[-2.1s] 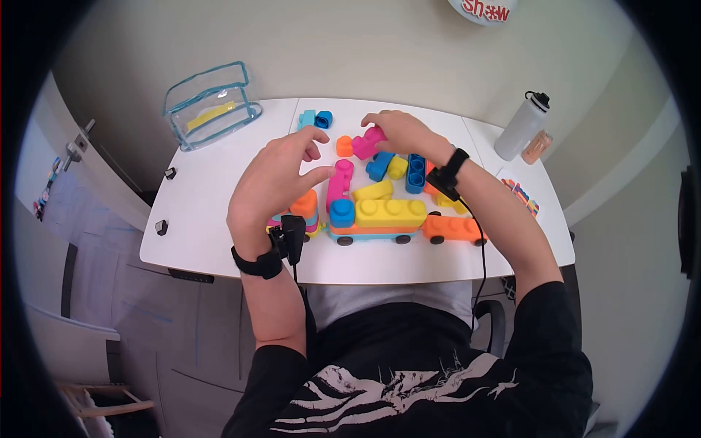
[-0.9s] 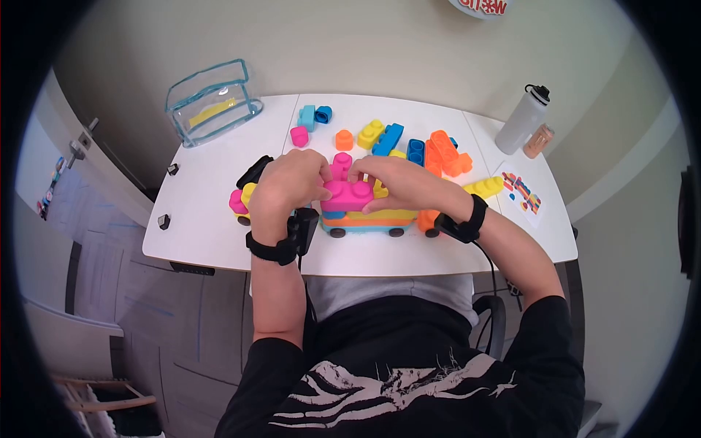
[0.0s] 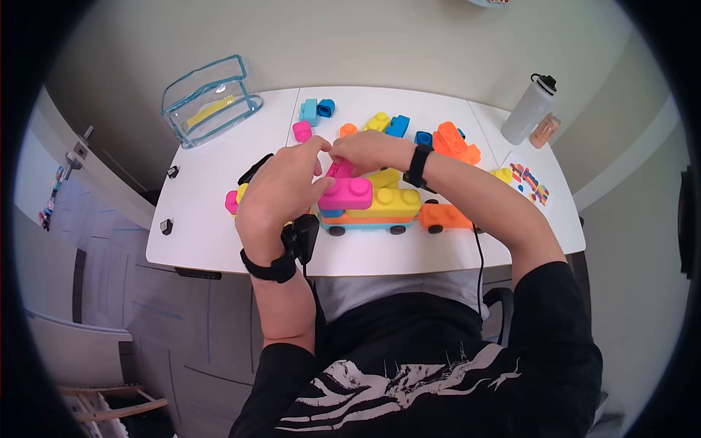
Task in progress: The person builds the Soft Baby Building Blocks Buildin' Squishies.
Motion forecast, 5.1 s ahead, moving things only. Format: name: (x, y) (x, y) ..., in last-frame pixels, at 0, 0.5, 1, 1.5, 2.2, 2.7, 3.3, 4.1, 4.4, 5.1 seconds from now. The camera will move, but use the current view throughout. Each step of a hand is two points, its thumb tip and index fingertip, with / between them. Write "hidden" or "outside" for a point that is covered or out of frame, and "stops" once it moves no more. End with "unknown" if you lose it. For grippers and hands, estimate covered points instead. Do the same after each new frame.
pink two-stud block: (340, 170) (383, 150) (433, 174) (429, 180) (407, 187) (398, 193) (388, 203) stops
long blue four-stud block: (398, 127) (398, 127) (398, 127) (398, 127) (398, 127) (398, 127) (400, 128) (413, 110) (385, 164) (377, 181)
left hand: (324, 178)/(324, 147) (364, 170)/(376, 128) (412, 177)/(423, 150) (413, 185)/(406, 156) (389, 192)/(382, 168) (378, 202)/(372, 176) (370, 189)/(364, 153) (339, 169)/(333, 132) (340, 175)/(346, 113) (332, 198)/(339, 161)
right hand: (353, 172)/(341, 159) (396, 154)/(403, 136) (444, 166)/(437, 164) (441, 193)/(442, 165) (427, 194)/(425, 173) (425, 184)/(422, 167) (382, 160)/(375, 150) (447, 139)/(435, 121) (449, 167)/(433, 160) (437, 178)/(416, 174)

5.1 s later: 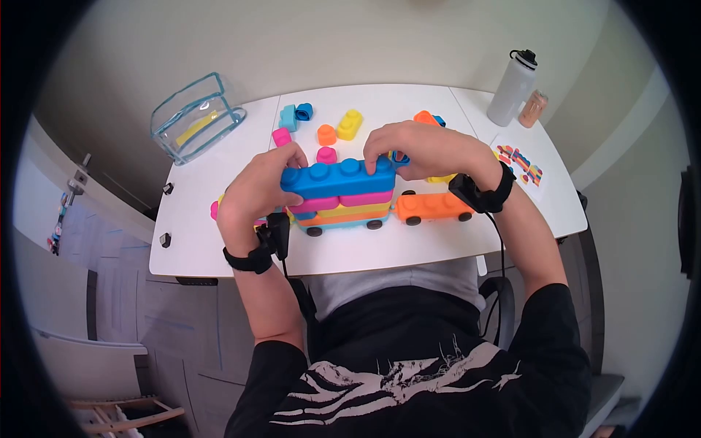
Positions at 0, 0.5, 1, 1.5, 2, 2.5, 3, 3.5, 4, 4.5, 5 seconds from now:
pink two-stud block: (315, 204) (315, 204) (315, 204) (315, 204) (315, 204) (315, 204) (315, 204) (315, 204) (315, 204) (294, 208) (282, 209)
pink two-stud block: (366, 198) (366, 198) (366, 198) (366, 198) (366, 198) (366, 198) (366, 198) (366, 198) (366, 198) (373, 200) (388, 199)
long blue four-stud block: (338, 178) (337, 178) (336, 181) (322, 185) (312, 188) (312, 188) (312, 188) (312, 188) (312, 188) (327, 185) (326, 185)
small orange block: (326, 135) (326, 135) (326, 135) (326, 135) (326, 134) (283, 131) (261, 180) (263, 179) (261, 180) (271, 181) (256, 180)
block train car with light blue base: (344, 219) (344, 219) (344, 219) (344, 219) (344, 219) (344, 219) (344, 219) (344, 219) (344, 219) (322, 219) (311, 221)
block train engine with yellow base: (217, 209) (217, 209) (217, 209) (217, 209) (217, 209) (217, 209) (217, 209) (217, 209) (217, 209) (274, 217) (282, 215)
left hand: (299, 199)/(302, 163) (298, 192)/(297, 160) (290, 187)/(290, 164) (274, 193)/(274, 170) (254, 190)/(248, 163) (250, 188)/(243, 162) (244, 192)/(235, 174) (260, 188)/(251, 159) (264, 174)/(255, 144) (284, 182)/(277, 165) (268, 174)/(262, 167)
right hand: (400, 168)/(376, 166) (400, 149)/(383, 143) (384, 179)/(372, 160) (360, 162)/(350, 148) (337, 134)/(318, 124) (288, 121)/(286, 113) (263, 174)/(252, 160) (288, 180)/(265, 151) (450, 195)/(442, 173) (450, 221)/(443, 191) (448, 225)/(436, 194)

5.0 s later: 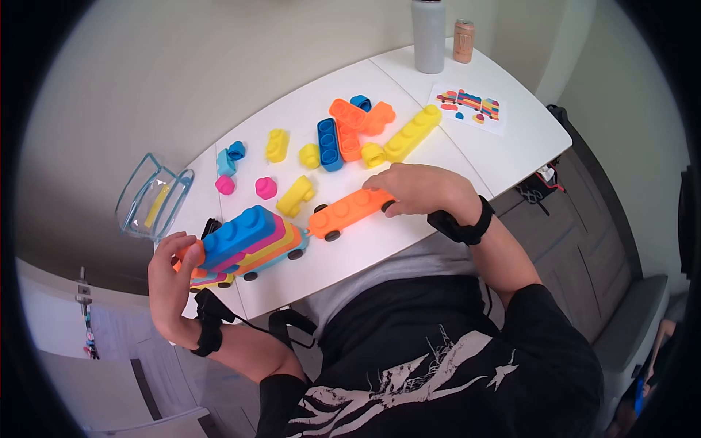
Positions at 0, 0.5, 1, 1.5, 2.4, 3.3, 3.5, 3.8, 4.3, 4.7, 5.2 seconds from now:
pink two-stud block: (265, 240) (237, 255) stops
long blue four-stud block: (234, 237) (218, 245) stops
block train car with light blue base: (269, 255) (237, 272) stops
block train engine with yellow base: (210, 278) (184, 282) stops
orange wheeled train base: (350, 211) (335, 218) (334, 226) stops
blue three-stud block: (329, 145) (329, 145) (329, 145) (329, 143) (311, 176) (324, 213) stops
left hand: (193, 243)/(191, 236) (184, 248)/(178, 246) (205, 233)/(194, 210) (244, 228)/(231, 201) (294, 208)/(279, 166) (304, 236)/(301, 205) (304, 236)/(301, 206) (306, 235)/(302, 206) (302, 236)/(297, 208) (305, 235)/(304, 207) (311, 233)/(304, 197)
right hand: (391, 213)/(368, 185) (384, 222)/(360, 194) (356, 187)/(342, 166) (342, 170)/(333, 158) (367, 145)/(340, 154) (349, 211)/(335, 193) (350, 212)/(336, 194) (351, 211)/(337, 194) (345, 214)/(332, 195) (353, 213)/(339, 195) (361, 168)/(357, 150)

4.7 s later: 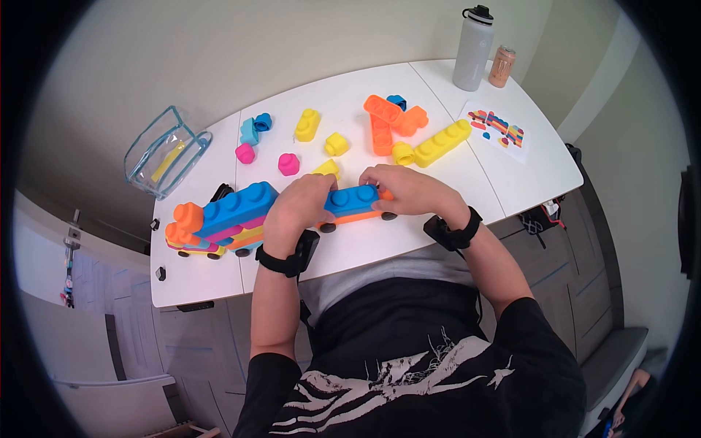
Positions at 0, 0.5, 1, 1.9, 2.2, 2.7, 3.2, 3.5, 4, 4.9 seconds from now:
small yellow block: (403, 153) (399, 156) (405, 164) (389, 184) (386, 194) stops
orange two-stud block: (383, 109) (383, 109) (383, 109) (383, 109) (383, 109) (385, 111) (386, 112) (373, 114) (336, 189) (335, 197)
left hand: (326, 217)/(330, 189) (334, 216)/(334, 179) (333, 215)/(328, 176) (323, 212)/(319, 176) (330, 213)/(326, 190) (326, 210)/(322, 186) (319, 211)/(314, 183) (321, 196)/(321, 163) (319, 206)/(319, 176) (329, 219)/(327, 179)
right hand: (378, 204)/(367, 184) (393, 164)/(391, 145) (410, 164)/(401, 146) (395, 182)/(391, 167) (392, 190)/(387, 176) (382, 190)/(381, 175) (400, 126)/(394, 111) (387, 120)/(390, 113) (368, 165)/(369, 169) (412, 134)/(401, 111)

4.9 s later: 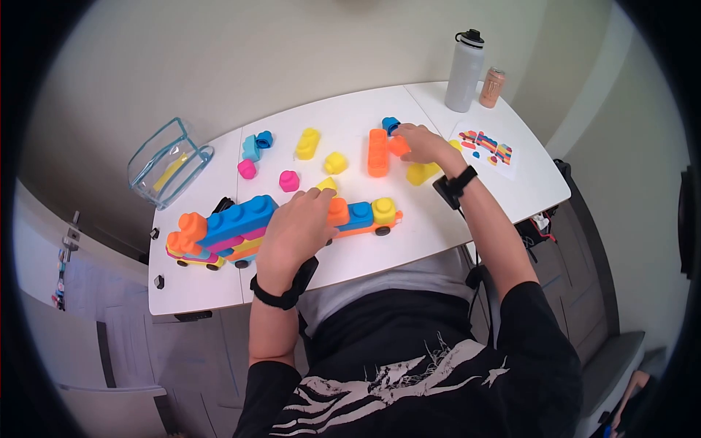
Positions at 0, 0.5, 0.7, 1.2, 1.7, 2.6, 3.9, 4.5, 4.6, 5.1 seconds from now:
orange two-stud block: (334, 212) (328, 214) (320, 221) stops
orange two-stud block: (400, 145) (396, 142) (398, 131) (374, 176) (375, 206) (371, 200) (365, 205) stops
yellow two-stud block: (308, 142) (308, 142) (308, 142) (308, 142) (308, 142) (308, 142) (308, 142) (303, 149) (302, 150) (298, 156)
left hand: (331, 231)/(330, 194) (327, 230)/(323, 192) (323, 226)/(319, 188) (365, 206)/(357, 162) (353, 215)/(361, 188) (349, 211)/(358, 180) (262, 196)/(255, 164) (255, 216)/(249, 180) (260, 216)/(258, 181) (249, 219)/(247, 186)
right hand: (407, 154)/(396, 132) (407, 147)/(398, 130) (401, 142)/(403, 119) (382, 158)/(382, 152) (391, 203)/(388, 187) (385, 194)/(381, 182) (311, 141)/(305, 134) (309, 143)/(297, 144) (305, 143)/(296, 142) (291, 148)/(293, 140)

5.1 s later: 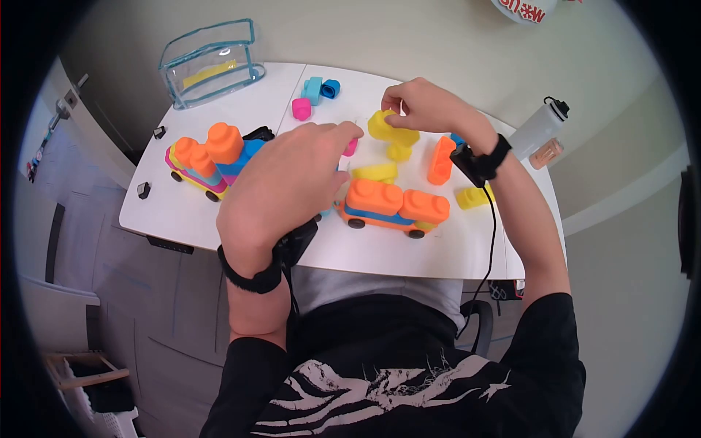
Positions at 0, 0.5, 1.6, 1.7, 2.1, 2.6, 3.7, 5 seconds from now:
yellow two-stud block: (392, 128) (383, 189) (406, 191) stops
small yellow block: (399, 152) hidden (401, 149) (403, 149) (441, 161) (434, 197) stops
small blue block: (457, 139) (457, 139) (457, 139) (457, 139) hidden hidden (454, 140) (444, 200)
left hand: (335, 171)/(353, 132) (344, 176)/(356, 136) (375, 190)/(392, 145) (380, 192)/(398, 148) (382, 196)/(396, 160) (382, 198)/(386, 176) (383, 205)/(397, 162) (384, 204)/(391, 170)
right hand: (391, 116)/(392, 108) (375, 176)/(375, 160) (406, 160)/(397, 138) (409, 158)/(401, 136) (444, 174)/(437, 137) (436, 209)/(432, 176) (455, 146)/(452, 128) (458, 212)/(449, 183)

